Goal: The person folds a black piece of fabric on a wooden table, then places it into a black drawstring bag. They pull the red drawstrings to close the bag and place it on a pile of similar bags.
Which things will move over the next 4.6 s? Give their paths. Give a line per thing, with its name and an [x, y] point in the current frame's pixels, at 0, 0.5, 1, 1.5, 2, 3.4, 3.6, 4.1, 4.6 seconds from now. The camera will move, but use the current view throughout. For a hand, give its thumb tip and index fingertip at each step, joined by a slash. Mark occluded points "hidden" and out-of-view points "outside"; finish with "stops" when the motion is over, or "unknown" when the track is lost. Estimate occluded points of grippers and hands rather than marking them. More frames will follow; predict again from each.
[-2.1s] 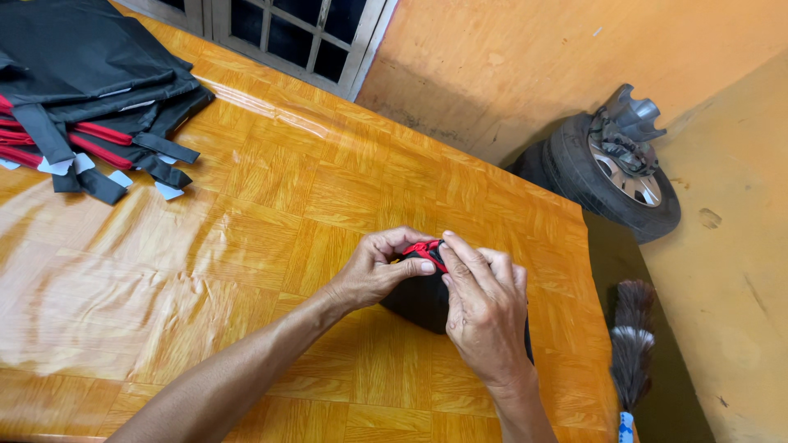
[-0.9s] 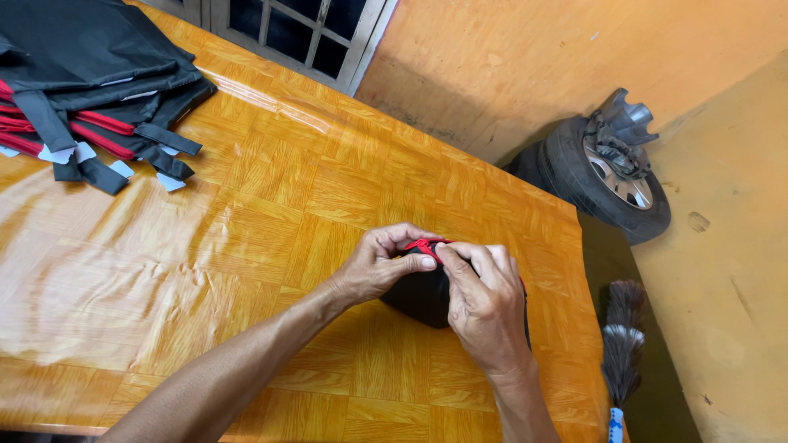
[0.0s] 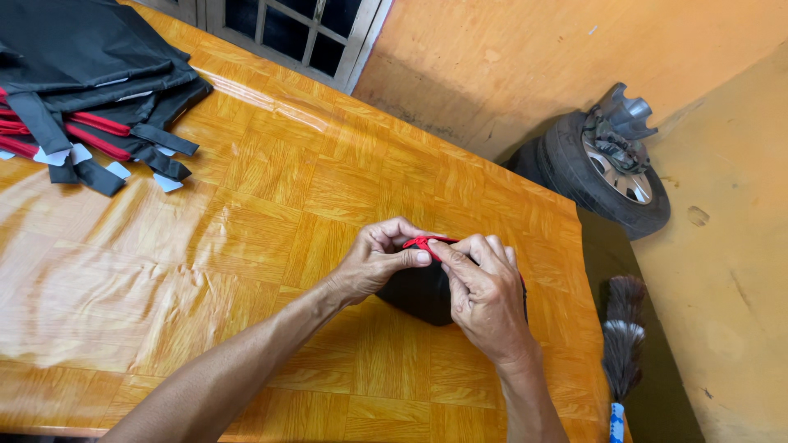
left hand: [434, 256]/[434, 235] [441, 254]/[443, 235] [438, 251]/[440, 237] [439, 248]/[439, 234] [437, 247]/[435, 236] [444, 261]/[445, 251] [440, 261]/[442, 251] [434, 264]/[433, 257] [437, 271]/[431, 258]
right hand: [446, 260]/[427, 246] [444, 261]/[427, 252] [444, 260]/[433, 252] [446, 255]/[438, 250] [450, 253]/[445, 238] [448, 257]/[449, 255] [437, 263]/[439, 258] [395, 256]/[416, 255] [387, 268]/[417, 261]

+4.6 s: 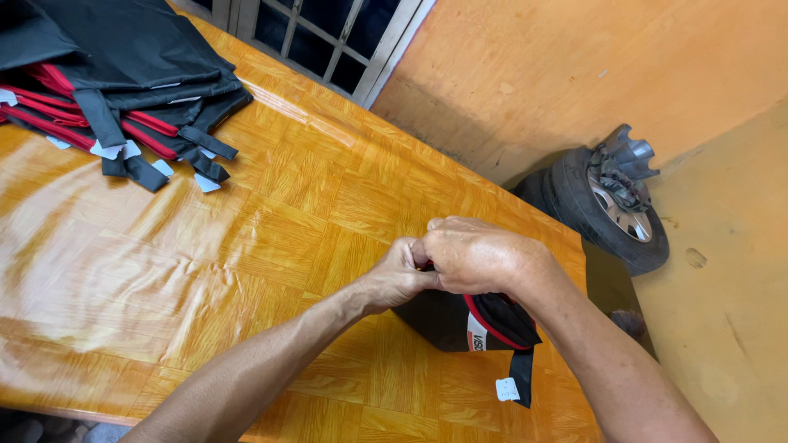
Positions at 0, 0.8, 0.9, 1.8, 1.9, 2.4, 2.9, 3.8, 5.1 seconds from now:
black pouch with red zipper: [456, 315] [455, 312] [454, 313] [453, 308] [456, 307] [461, 306] [459, 301] stops
left hand: [462, 287]/[457, 275] [459, 286]/[457, 271] [460, 287]/[459, 272] [457, 279]/[460, 263] [457, 277]/[457, 266] [464, 306]/[466, 270] [465, 295]/[462, 264] [461, 278]/[452, 255] [459, 280]/[449, 255]
right hand: [415, 280]/[445, 276] [460, 262]/[461, 281] [463, 263]/[464, 285] [489, 268]/[481, 256] [489, 297]/[502, 273] [475, 315]/[485, 295] [480, 298]/[486, 279] [479, 302]/[490, 285] [482, 302]/[486, 294]

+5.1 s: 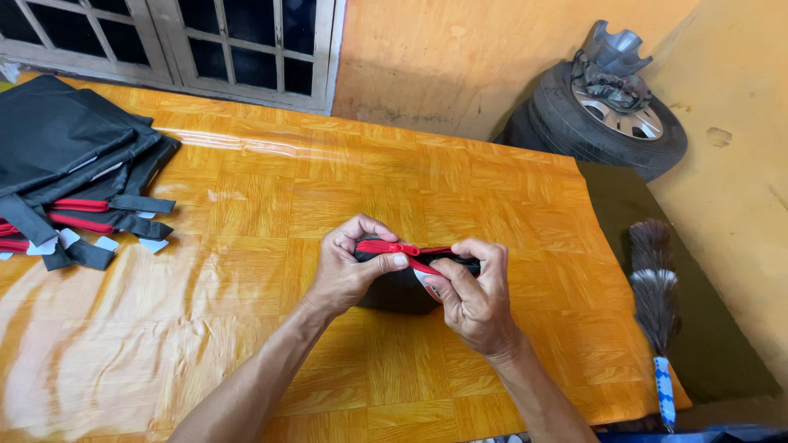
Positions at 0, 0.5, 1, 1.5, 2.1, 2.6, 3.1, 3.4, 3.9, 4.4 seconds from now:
black pouch with red zipper: [408, 282] [408, 285] [405, 284] [405, 287] [390, 290] [398, 289] [402, 284] [403, 287] [421, 289] [417, 286]
left hand: [409, 260]/[393, 238] [414, 275]/[403, 232] [410, 275]/[403, 231] [414, 273]/[405, 245] [408, 270]/[401, 241] [410, 271]/[395, 242] [414, 273]/[388, 255] [401, 274]/[373, 252] [440, 290]/[433, 266] [443, 286]/[440, 261]
right hand: [430, 278]/[435, 268] [428, 270]/[428, 270] [426, 272]/[412, 262] [425, 272]/[426, 267] [384, 298]/[390, 256] [391, 259]/[390, 269] [423, 254]/[424, 265] [448, 304]/[470, 270] [452, 296]/[453, 282] [443, 284]/[450, 261]

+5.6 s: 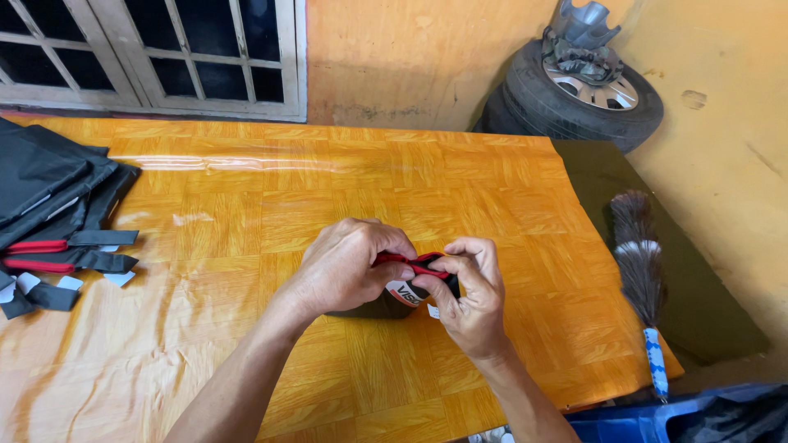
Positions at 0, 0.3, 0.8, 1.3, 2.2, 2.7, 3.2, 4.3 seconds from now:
black pouch with red zipper: [392, 290] [389, 293] [382, 292] [390, 296] [381, 297] [379, 300] stops
left hand: [406, 268]/[415, 264] [403, 268]/[411, 260] [400, 283]/[402, 243] [401, 282]/[396, 266] [403, 279]/[399, 248] [397, 280]/[383, 191] [401, 275]/[401, 209] [396, 277]/[401, 211]
right hand: [417, 273]/[434, 266] [416, 267]/[424, 275] [421, 262]/[425, 268] [421, 260]/[424, 265] [410, 269]/[407, 253] [412, 263]/[405, 264] [401, 261]/[401, 243] [381, 248]/[389, 256]

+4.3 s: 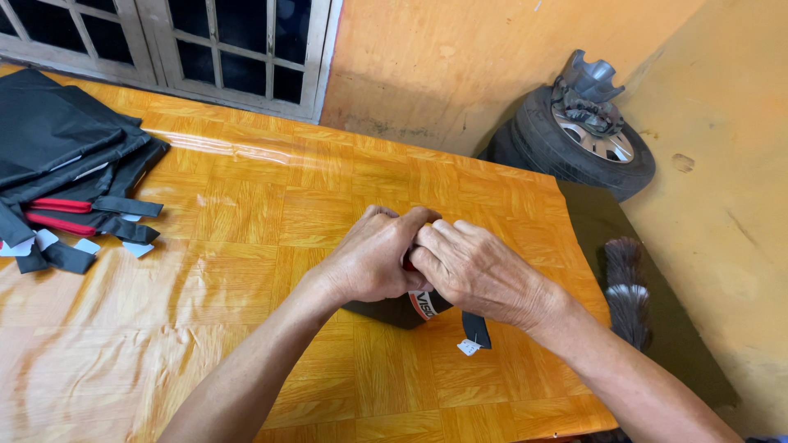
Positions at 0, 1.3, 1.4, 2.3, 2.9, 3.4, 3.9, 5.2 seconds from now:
black pouch with red zipper: [404, 303] [429, 290] [428, 290] [429, 288] [421, 285] [426, 286] [425, 287] [384, 303]
left hand: [425, 285]/[437, 223] [443, 285]/[434, 276] [443, 284]/[436, 277] [441, 283]/[445, 276] [435, 282]/[440, 279] [441, 287]/[445, 278] [440, 286]/[443, 280] [408, 269]/[404, 265]
right hand: [422, 253]/[427, 262] [453, 293]/[468, 280] [453, 291]/[470, 277] [465, 278]/[465, 276] [458, 270]/[441, 271] [469, 271]/[456, 280] [493, 279]/[479, 287] [389, 253]/[414, 232]

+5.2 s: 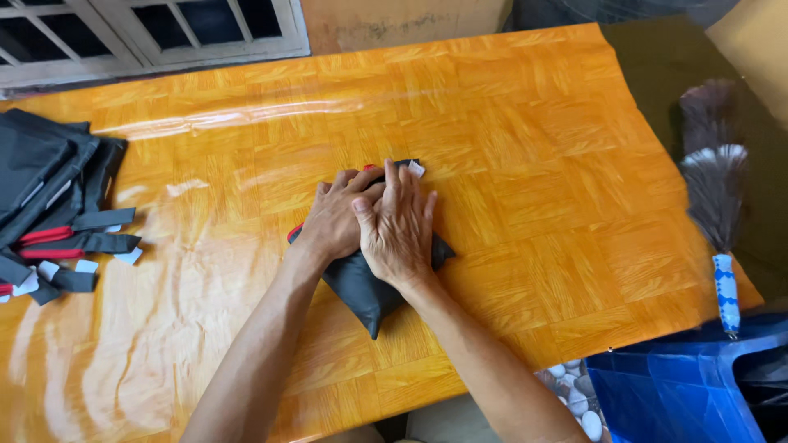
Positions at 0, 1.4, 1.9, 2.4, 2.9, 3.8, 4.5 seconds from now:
black pouch with red zipper: [373, 252] [400, 274] [402, 270] [407, 299] [397, 259] [373, 217] [346, 234]
left hand: [390, 209]/[390, 202] [397, 260]/[373, 206] [374, 236]/[353, 201] [362, 281]/[355, 235] [403, 217]/[382, 185] [399, 210]/[347, 153] [290, 187]/[297, 163]
right hand: [359, 198]/[388, 162] [366, 214]/[389, 191] [456, 228]/[451, 219] [402, 245]/[417, 215] [381, 183]/[392, 157] [360, 169]/[376, 140] [400, 142]/[379, 125]

